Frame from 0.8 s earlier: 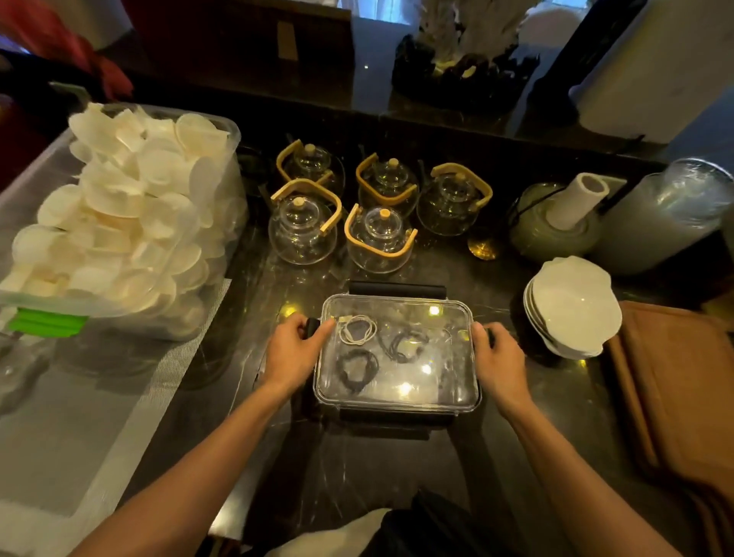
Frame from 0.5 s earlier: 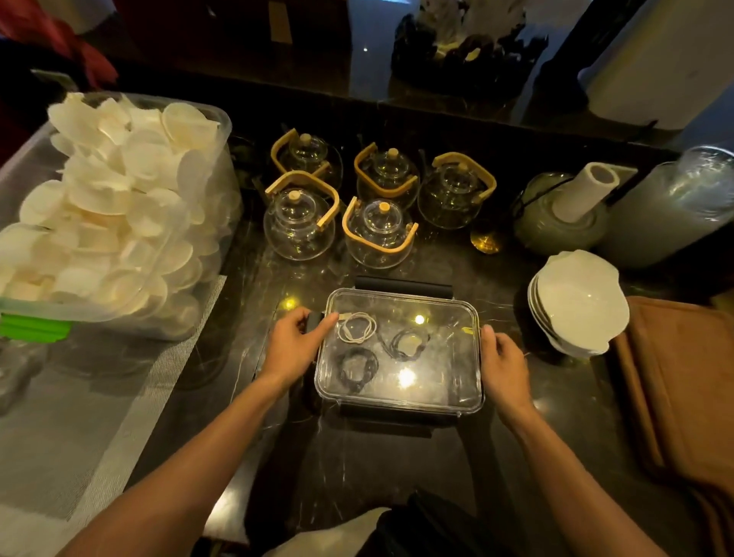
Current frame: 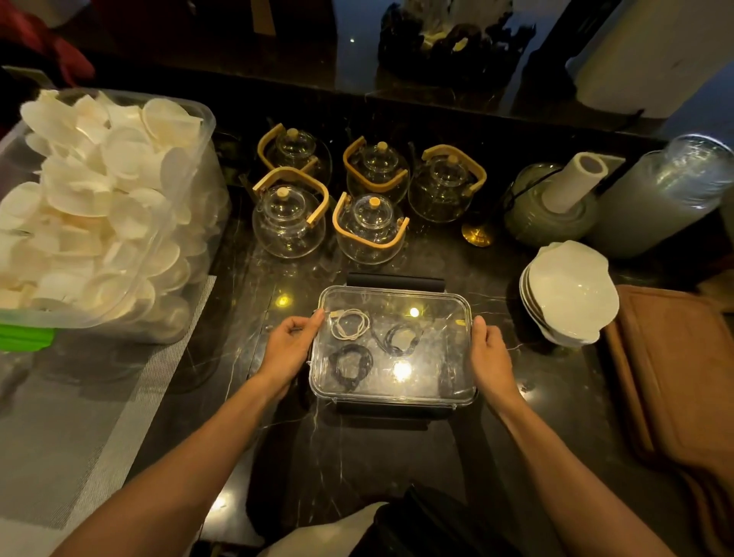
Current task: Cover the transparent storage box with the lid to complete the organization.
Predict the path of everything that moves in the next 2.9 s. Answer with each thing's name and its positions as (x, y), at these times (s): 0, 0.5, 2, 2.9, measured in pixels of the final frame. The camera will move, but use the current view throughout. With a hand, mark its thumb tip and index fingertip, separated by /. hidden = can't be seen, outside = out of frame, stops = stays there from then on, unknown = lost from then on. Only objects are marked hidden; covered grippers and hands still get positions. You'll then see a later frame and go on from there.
transparent box lid with black latches: (392, 343) (393, 345) (394, 339) (394, 325)
left hand: (322, 314)/(319, 329) (327, 315)/(320, 335) (405, 303)/(390, 278) (383, 322)/(367, 280)
right hand: (478, 319)/(467, 333) (463, 324)/(463, 343) (399, 400)/(418, 334) (405, 321)/(421, 287)

